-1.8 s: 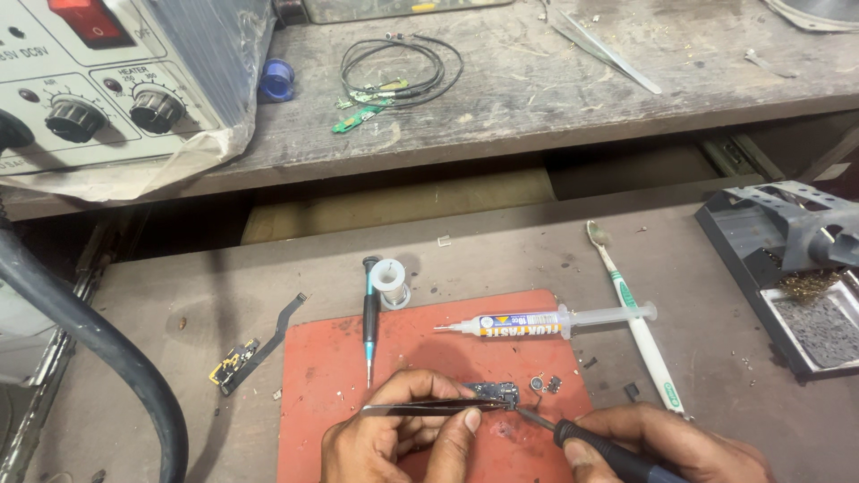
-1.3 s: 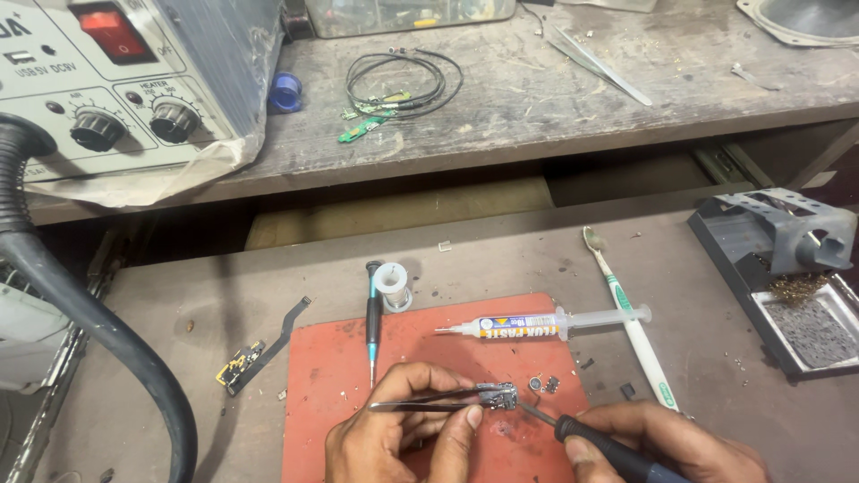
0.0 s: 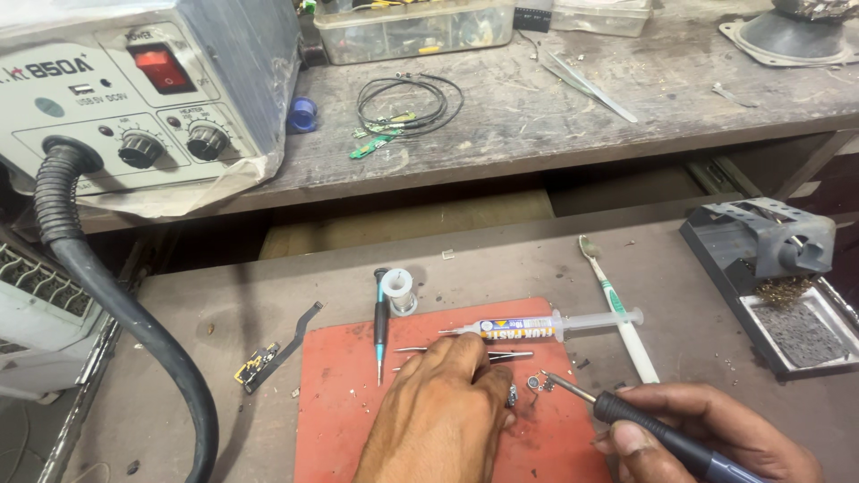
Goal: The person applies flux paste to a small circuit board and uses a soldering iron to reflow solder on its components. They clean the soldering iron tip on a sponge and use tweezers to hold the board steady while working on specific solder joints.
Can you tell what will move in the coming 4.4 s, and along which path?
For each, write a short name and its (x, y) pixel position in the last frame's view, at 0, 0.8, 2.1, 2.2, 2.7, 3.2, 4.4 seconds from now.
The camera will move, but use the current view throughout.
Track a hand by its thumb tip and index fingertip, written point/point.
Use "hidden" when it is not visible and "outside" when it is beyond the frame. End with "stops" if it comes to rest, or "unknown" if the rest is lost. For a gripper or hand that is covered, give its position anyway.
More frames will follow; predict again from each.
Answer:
soldering iron with dark blue handle: (647, 428) (669, 428) (617, 436) (616, 436) (610, 432) (613, 432) (663, 421)
small dark circuit board: (510, 396) hidden (494, 406) stops
flux paste syringe: (541, 326) (541, 326) (541, 326) (541, 326) (541, 326) (541, 326) (538, 274)
left hand: (503, 417)/(497, 392) (489, 390)/(500, 365) (441, 422)/(446, 395) (449, 421)/(456, 389) (458, 425)/(458, 390) (464, 429)/(459, 389) (517, 302)/(533, 251)
right hand: (624, 430)/(638, 405) (651, 429)/(662, 404) (594, 434)/(606, 410) (593, 435)/(606, 411) (585, 433)/(599, 407) (589, 432)/(601, 409) (643, 420)/(650, 398)

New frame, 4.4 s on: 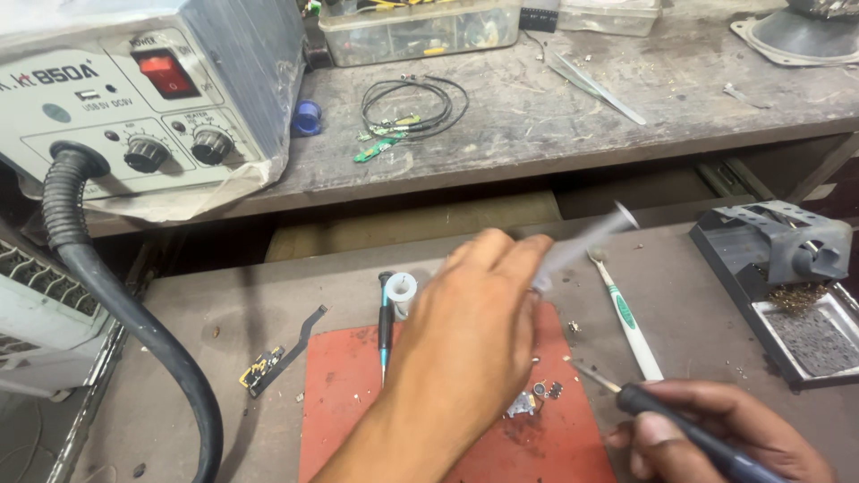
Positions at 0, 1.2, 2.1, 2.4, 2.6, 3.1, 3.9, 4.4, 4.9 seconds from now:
soldering iron with dark blue handle: (670, 423) (616, 439) (618, 448) (613, 444) stops
flux paste syringe: (544, 272) (412, 371) (419, 378) (420, 374) (420, 376) stops
left hand: (522, 300)/(539, 249) (418, 376)/(290, 299) (424, 375)/(304, 293) (429, 380)/(311, 301) stops
right hand: (650, 420)/(657, 399) (590, 437)/(601, 414) (618, 443)/(598, 403) (586, 442)/(597, 423) stops

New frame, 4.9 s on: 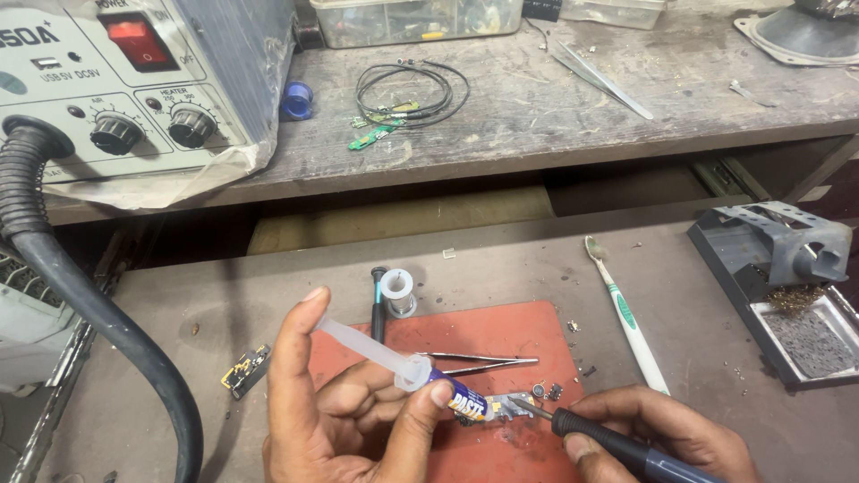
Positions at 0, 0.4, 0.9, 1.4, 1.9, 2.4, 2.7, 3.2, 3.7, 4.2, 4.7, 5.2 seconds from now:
soldering iron with dark blue handle: (605, 441) (606, 443) (607, 443) (607, 443) (607, 441) (606, 438) (608, 439) (611, 438) (615, 441) (616, 462) (605, 468) (599, 469)
flux paste syringe: (424, 376) (422, 374) (420, 372) (409, 380) (409, 377) (414, 361) (480, 306) (522, 294) (485, 277) stops
left hand: (434, 380)/(311, 296) (435, 377)/(312, 295) (433, 378)/(311, 296) (420, 382)/(293, 302) (419, 382)/(294, 301) (425, 363)/(293, 267) (471, 332)/(459, 236) (486, 321)/(516, 297) (468, 408)/(489, 364) (490, 437)/(484, 394) (481, 436)/(479, 399) (483, 440)/(483, 401)
right hand: (575, 439)/(589, 416) (575, 439)/(590, 418) (576, 440)/(591, 417) (576, 440)/(591, 417) (577, 439)/(591, 416) (577, 436)/(592, 414) (578, 438)/(592, 415) (582, 435)/(594, 412) (587, 439)/(597, 415) (589, 464)/(596, 431) (570, 467)/(580, 438) (571, 472)/(579, 439)

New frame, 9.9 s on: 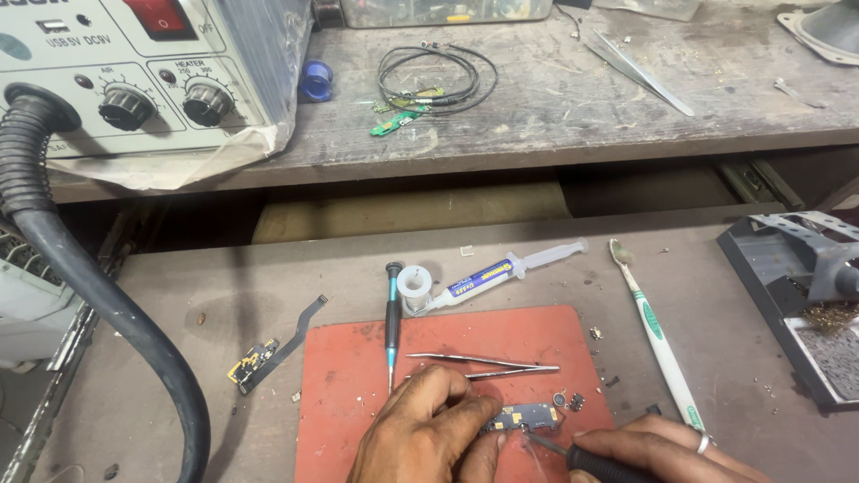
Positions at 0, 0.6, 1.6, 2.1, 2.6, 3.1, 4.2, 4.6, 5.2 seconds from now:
soldering iron with dark blue handle: (611, 471) (611, 470) (618, 467) (613, 469) (614, 464) (623, 455) (592, 453) (587, 456) (585, 455)
right hand: (593, 481)/(594, 443) (592, 477)/(594, 441) (591, 469)/(601, 434) (606, 480)/(596, 441) (582, 462)/(595, 434) (596, 456)/(609, 423) (604, 462)/(595, 432) stops

